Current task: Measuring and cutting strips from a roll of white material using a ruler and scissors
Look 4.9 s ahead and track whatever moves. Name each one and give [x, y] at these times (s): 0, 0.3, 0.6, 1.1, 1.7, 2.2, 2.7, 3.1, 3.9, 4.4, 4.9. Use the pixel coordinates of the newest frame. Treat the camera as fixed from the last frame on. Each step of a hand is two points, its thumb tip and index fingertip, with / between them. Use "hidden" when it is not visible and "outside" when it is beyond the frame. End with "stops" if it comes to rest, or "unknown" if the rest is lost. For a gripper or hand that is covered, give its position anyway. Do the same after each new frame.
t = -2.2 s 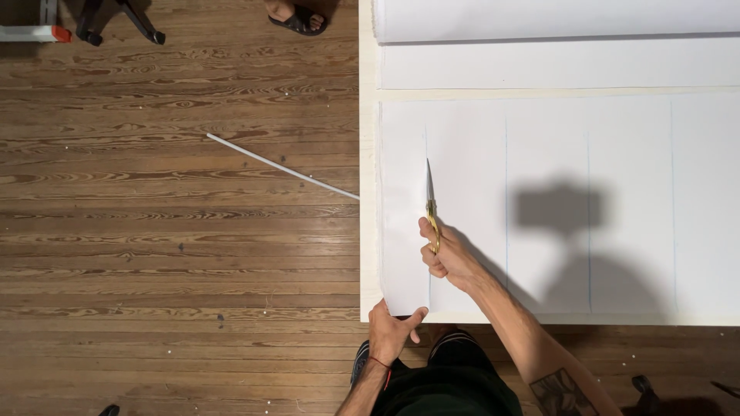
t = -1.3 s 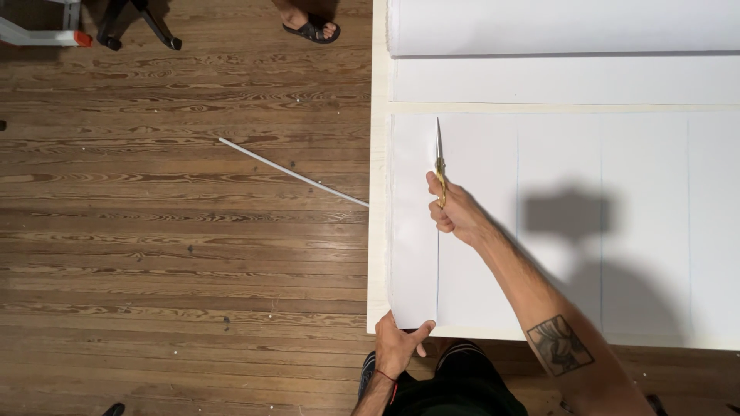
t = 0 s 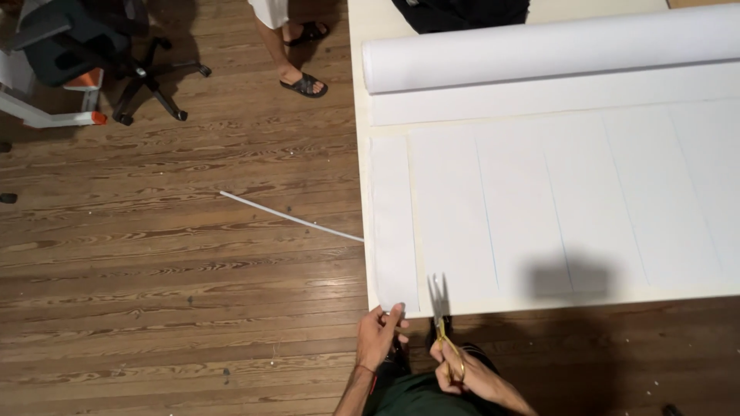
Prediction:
gold-handled scissors: [441, 325] [484, 343] [510, 350] [506, 332] [506, 332] [505, 324] [504, 308] [504, 297] [501, 259] [498, 236] [493, 219]
left hand: [400, 305]/[404, 314] [410, 316]/[400, 346] [480, 335]/[468, 336] [491, 297]/[493, 292] [494, 295]/[496, 293] [499, 296]/[498, 293] [503, 302]/[500, 299] [504, 306]/[500, 300] [500, 306]/[495, 306] [506, 300]/[498, 305] [504, 294]/[500, 300]
right hand: [442, 344]/[443, 364] [481, 362]/[481, 386] [509, 367]/[504, 388] [503, 350]/[496, 368] [501, 352]/[500, 367] [504, 343]/[491, 357] [505, 320]/[493, 339] [504, 306]/[493, 327] [499, 264]/[493, 287] [493, 241]/[490, 264] [486, 230]/[496, 246]

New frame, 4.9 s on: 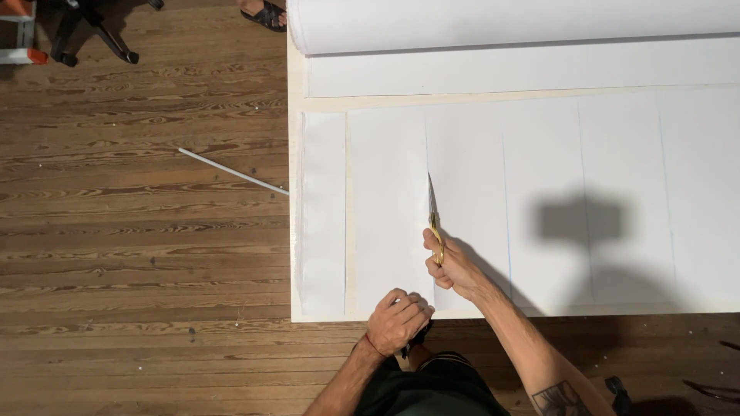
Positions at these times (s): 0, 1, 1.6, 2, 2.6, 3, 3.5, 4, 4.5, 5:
gold-handled scissors: [434, 218] [431, 177] [428, 147] [426, 133] [432, 216] [472, 312] [521, 331] [545, 341] [557, 325] [544, 324]
wide white strip: [392, 208] [390, 206] [391, 204] [388, 207] [383, 211] [380, 208] [408, 203] [457, 207] [465, 208] [464, 207]
left hand: [432, 305]/[427, 311] [430, 303]/[427, 310] [430, 306]/[429, 310] [429, 304]/[428, 310] [424, 300]/[421, 304] [419, 298]/[420, 272] [395, 300]/[415, 271] [486, 294]/[493, 268] [492, 302]/[498, 270] [494, 301]/[500, 270]
right hand: [423, 232]/[434, 249] [420, 186]/[429, 206] [418, 154]/[424, 175] [414, 140]/[419, 164] [440, 223]/[433, 248] [477, 328]/[470, 348] [503, 359]/[504, 363] [526, 362]/[521, 365] [539, 345]/[532, 349] [528, 345]/[525, 356]

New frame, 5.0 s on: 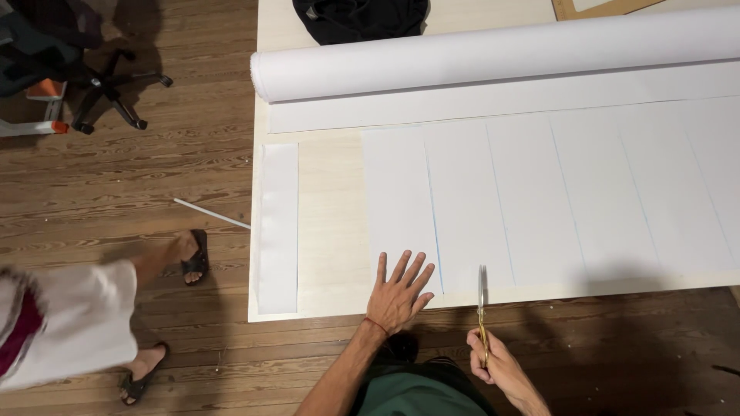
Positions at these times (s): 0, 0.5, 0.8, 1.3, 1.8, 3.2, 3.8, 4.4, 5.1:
gold-handled scissors: [481, 314] [478, 316] [476, 316] [474, 320] [456, 344] [449, 323] [448, 313] [448, 302] [445, 292]
right hand: [467, 335]/[468, 348] [465, 336]/[467, 350] [464, 336]/[465, 350] [464, 340]/[464, 353] [458, 363]/[450, 380] [445, 341]/[449, 361] [443, 331]/[449, 351] [440, 316]/[443, 337] [436, 303]/[430, 322]

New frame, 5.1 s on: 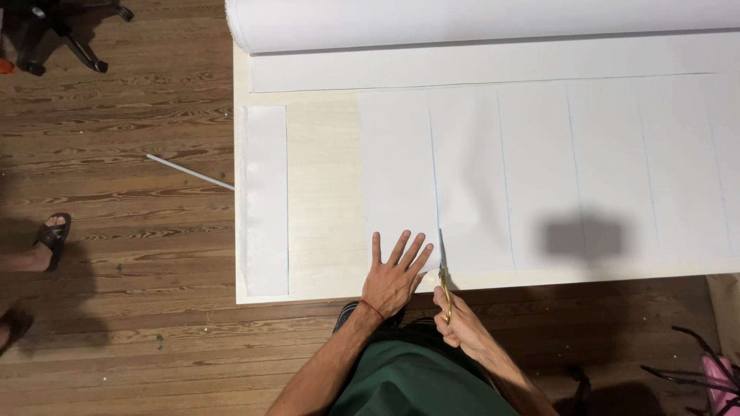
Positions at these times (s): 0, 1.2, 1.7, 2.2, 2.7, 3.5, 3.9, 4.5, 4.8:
gold-handled scissors: [444, 275] [447, 276] [446, 269] [445, 250] [443, 230] [439, 203] [437, 186] [434, 161] [434, 146]
wide white strip: [399, 185] [336, 191] stops
left hand: [426, 272]/[433, 244] [441, 289]/[441, 272] [438, 292]/[441, 274] [431, 293]/[438, 277] [437, 292]/[437, 277] [438, 293]/[438, 274] stops
right hand: [435, 287]/[427, 303] [445, 288]/[429, 301] [440, 283]/[429, 297] [436, 264]/[428, 273] [434, 242]/[442, 262] [428, 216]/[430, 228] [425, 198]/[436, 213] [424, 171]/[437, 190] [425, 154]/[437, 173]

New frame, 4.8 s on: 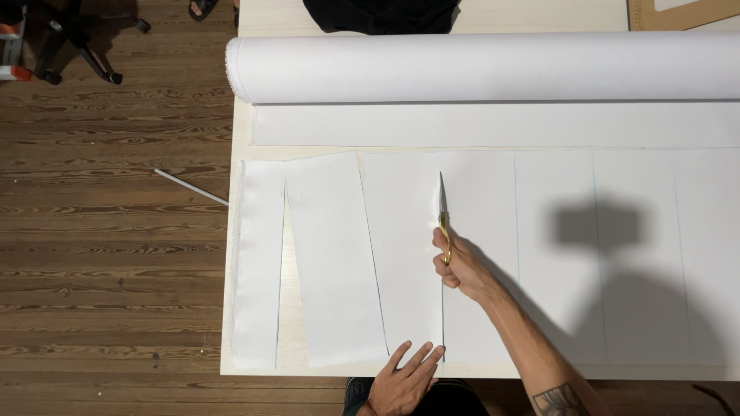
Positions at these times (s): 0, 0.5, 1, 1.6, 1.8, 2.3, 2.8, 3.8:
gold-handled scissors: [444, 218] [442, 199] [440, 185] [460, 269] [417, 311] [401, 318] [414, 314] [452, 214]
wide white strip: [334, 259] [334, 259] [334, 259] [331, 264] [330, 262] [320, 264] [362, 262] [376, 254]
wide white strip: [407, 257] [407, 257] [406, 258] [400, 260] [400, 260] [386, 257] [406, 260] hidden
left hand: [437, 373]/[441, 352] [437, 374]/[440, 356] [440, 376]/[436, 358] [425, 376]/[419, 341] [369, 367]/[352, 328] [347, 365]/[356, 330] [395, 366]/[404, 345] [382, 284]/[344, 252]
right hand: [434, 227]/[445, 249] [431, 209]/[443, 228] [428, 195]/[434, 212] [433, 298]/[447, 291] [411, 336]/[428, 313] [403, 340]/[412, 314] [408, 340]/[417, 312] [428, 222]/[430, 223]

